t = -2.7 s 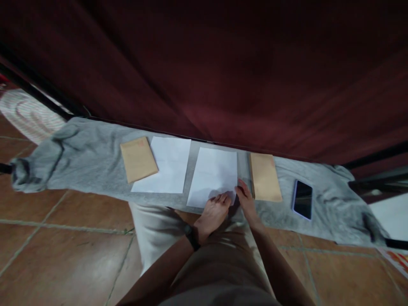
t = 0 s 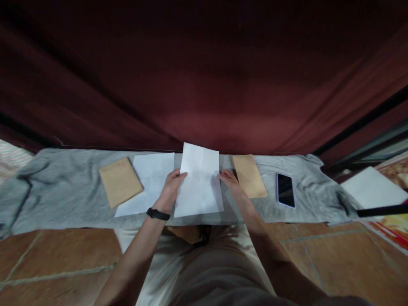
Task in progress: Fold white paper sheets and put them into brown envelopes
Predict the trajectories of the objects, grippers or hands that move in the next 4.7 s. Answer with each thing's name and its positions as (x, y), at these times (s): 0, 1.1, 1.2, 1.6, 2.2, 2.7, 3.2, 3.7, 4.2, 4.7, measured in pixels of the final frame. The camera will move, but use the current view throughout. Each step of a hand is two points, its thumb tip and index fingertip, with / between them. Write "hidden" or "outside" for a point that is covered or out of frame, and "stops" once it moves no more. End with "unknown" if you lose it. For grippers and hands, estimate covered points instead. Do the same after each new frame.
white paper sheet: (199, 180) (207, 196) (207, 196) (202, 191) (202, 190) (202, 190) (202, 188) (202, 190) (202, 188) (202, 182)
left hand: (190, 174)/(187, 174) (182, 207)/(194, 196) (181, 206)/(193, 194) (176, 204)/(188, 192) (217, 196)/(218, 185) (198, 178)/(196, 169) (182, 226)/(190, 207) (175, 221)/(191, 210) (185, 210)/(187, 208) (183, 192)/(182, 199)

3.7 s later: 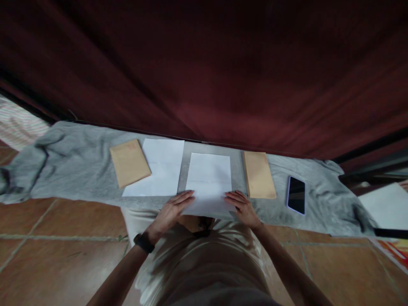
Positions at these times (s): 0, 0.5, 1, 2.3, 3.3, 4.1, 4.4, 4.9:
white paper sheet: (209, 183) (209, 180) (210, 175) stops
left hand: (179, 209)/(196, 200) (190, 200)/(192, 198) (190, 182)/(188, 188) (192, 167)/(189, 170) (191, 168)/(189, 168) (209, 172)/(211, 162) (207, 170)/(208, 160) (201, 167)/(197, 158)
right hand: (235, 207)/(223, 200) (231, 202)/(226, 200) (231, 184)/(230, 191) (230, 173)/(232, 174) (212, 176)/(213, 168) (211, 168)/(208, 161) (210, 168)/(209, 161) (219, 171)/(224, 162)

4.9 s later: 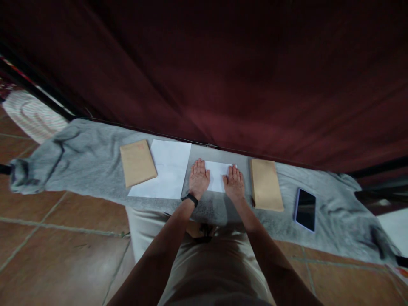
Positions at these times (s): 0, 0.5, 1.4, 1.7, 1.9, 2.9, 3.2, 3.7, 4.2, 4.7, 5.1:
left hand: (207, 171)/(203, 161) (221, 176)/(220, 166) (210, 173)/(209, 163) (207, 171)/(202, 162) (205, 171)/(201, 162) (207, 174)/(202, 164) (206, 174)/(200, 164) (206, 174)/(199, 164) (205, 174)/(199, 164) (203, 179)/(199, 169) unknown
right hand: (225, 177)/(231, 168) (228, 179)/(235, 169) (216, 175)/(218, 167) (225, 177)/(230, 168) (229, 179)/(234, 169) (230, 180)/(235, 170) (229, 178)/(234, 168) (216, 178)/(219, 168) (231, 181)/(236, 172) stops

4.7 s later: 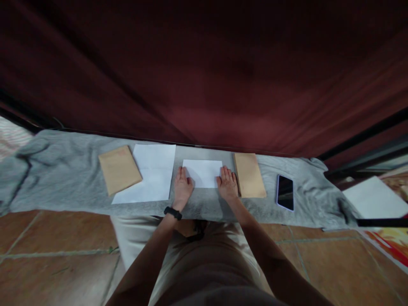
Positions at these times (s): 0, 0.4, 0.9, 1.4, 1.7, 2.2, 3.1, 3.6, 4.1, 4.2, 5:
white paper sheet: (202, 174) (202, 173) (205, 161) (207, 186) (207, 186) (207, 187) (209, 185) (207, 185) stops
right hand: (219, 178)/(222, 168) (219, 178)/(222, 168) (228, 175)/(228, 167) (213, 191)/(208, 181) (204, 187)/(198, 179) (208, 177)/(207, 168) (212, 193)/(212, 181) (211, 196)/(211, 184) (218, 210)/(217, 195) (218, 211)/(217, 196) (224, 206)/(216, 201)

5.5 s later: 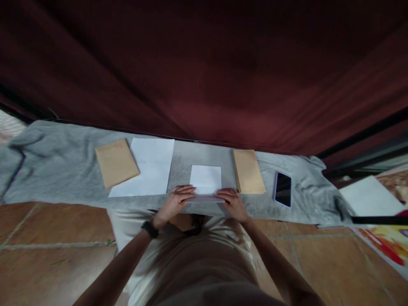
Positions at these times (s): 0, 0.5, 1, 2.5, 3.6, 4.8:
left hand: (190, 200)/(196, 198) (192, 183)/(192, 185) (194, 176)/(192, 177) (194, 174)/(191, 174) (204, 179)/(204, 169) (200, 180)/(199, 169)
right hand: (220, 199)/(214, 197) (219, 185)/(219, 189) (219, 179)/(222, 181) (207, 181)/(210, 170) (211, 181)/(214, 171) (204, 177)/(208, 167)

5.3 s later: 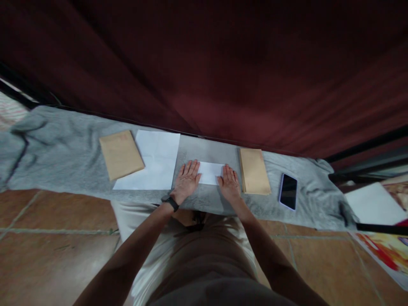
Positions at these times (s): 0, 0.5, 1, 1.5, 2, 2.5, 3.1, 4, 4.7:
white paper sheet: (211, 173) (211, 174) (211, 174) (211, 173) (217, 160) (206, 172) (209, 174) stops
left hand: (199, 175)/(199, 164) (214, 186)/(212, 172) (203, 184)/(199, 170) (210, 184)/(214, 177) (209, 169)/(212, 172) (209, 179)/(207, 183) (216, 181)/(214, 169) (207, 177)/(204, 165) (212, 182)/(211, 170)
right hand: (219, 178)/(223, 167) (220, 179)/(225, 168) (223, 179)/(227, 168) (227, 178)/(226, 170) (236, 176)/(232, 169) (222, 176)/(222, 168) (225, 179)/(225, 170) (215, 179)/(219, 168) (219, 180)/(224, 170)

